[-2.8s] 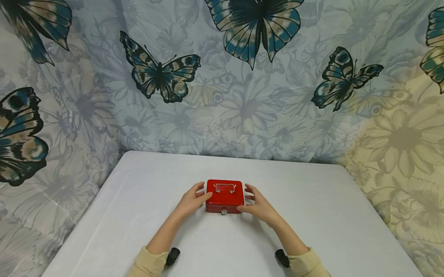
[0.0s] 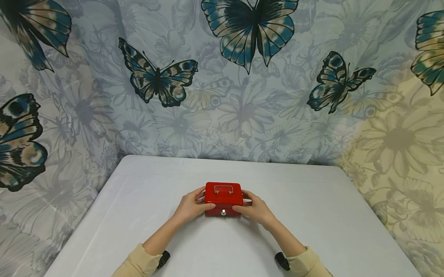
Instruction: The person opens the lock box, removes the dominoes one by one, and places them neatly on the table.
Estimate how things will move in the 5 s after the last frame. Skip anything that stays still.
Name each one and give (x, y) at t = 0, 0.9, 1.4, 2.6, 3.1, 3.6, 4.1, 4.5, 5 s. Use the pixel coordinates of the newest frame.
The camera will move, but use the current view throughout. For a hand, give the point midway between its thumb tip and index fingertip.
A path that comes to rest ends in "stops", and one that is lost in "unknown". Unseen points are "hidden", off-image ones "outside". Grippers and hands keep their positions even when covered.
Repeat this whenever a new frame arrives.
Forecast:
left hand: (216, 196) (216, 195) (216, 194) (217, 190) (218, 189) (219, 188) (217, 186) unknown
right hand: (242, 199) (243, 195) (241, 194) (240, 191) (240, 191) (241, 190) (247, 193) (255, 196) (267, 202)

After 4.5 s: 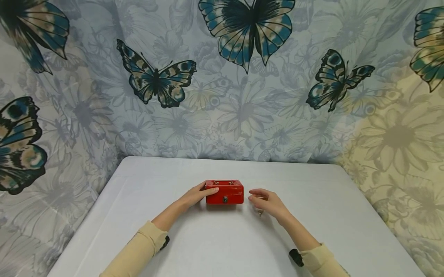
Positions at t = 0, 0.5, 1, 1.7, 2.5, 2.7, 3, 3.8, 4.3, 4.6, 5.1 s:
small silver keys on a ring: (260, 211) (260, 211) (259, 207) (259, 206) (257, 207) (255, 207) (255, 204) (246, 206) (235, 207) (230, 205) (228, 205)
right hand: (256, 195) (267, 202) (268, 205) (267, 206) (265, 208) (265, 207) (264, 204) (254, 205) (244, 207) (239, 209) (238, 207)

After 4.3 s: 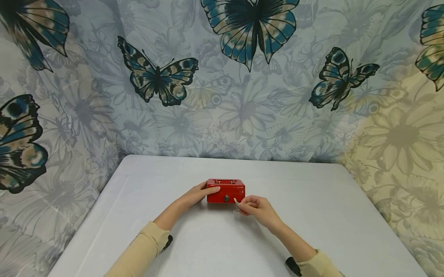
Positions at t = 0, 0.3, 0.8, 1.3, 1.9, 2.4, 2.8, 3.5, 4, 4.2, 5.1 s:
small silver keys on a ring: (237, 206) (233, 205) (231, 205) (231, 204) (229, 202) stops
right hand: (246, 207) (241, 208) (240, 206) (240, 206) (238, 203) (236, 202) (233, 203) (234, 200) (234, 203) stops

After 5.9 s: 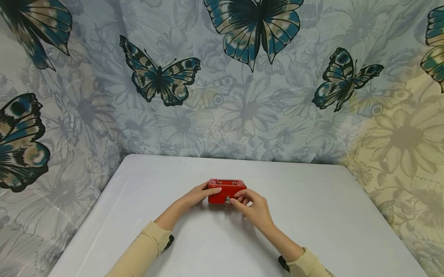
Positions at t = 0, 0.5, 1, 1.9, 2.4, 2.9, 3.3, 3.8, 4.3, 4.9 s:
red metal lock box: (228, 192) (227, 192) (228, 194) (227, 200) stops
small silver keys on a ring: (228, 202) (227, 203) (228, 205) (226, 218) (226, 224) stops
left hand: (222, 185) (222, 185) (223, 188) (223, 197) (223, 202) stops
right hand: (240, 201) (247, 188) (248, 191) (247, 201) (247, 205) (247, 205) (243, 202) stops

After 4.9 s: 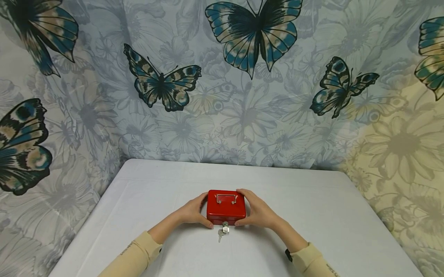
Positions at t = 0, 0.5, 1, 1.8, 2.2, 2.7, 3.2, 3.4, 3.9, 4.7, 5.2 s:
right hand: (242, 207) (242, 205) (243, 200) (246, 186) (248, 183) (249, 181) (250, 181) (250, 181) (250, 181) (252, 190) (233, 203)

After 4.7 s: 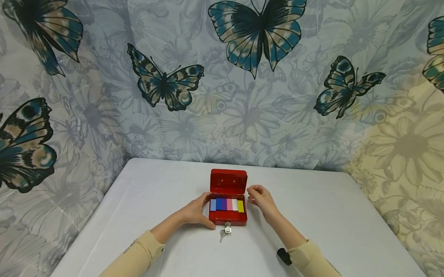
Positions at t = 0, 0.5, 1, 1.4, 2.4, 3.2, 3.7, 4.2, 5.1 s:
right hand: (254, 190) (235, 203) (222, 211) stops

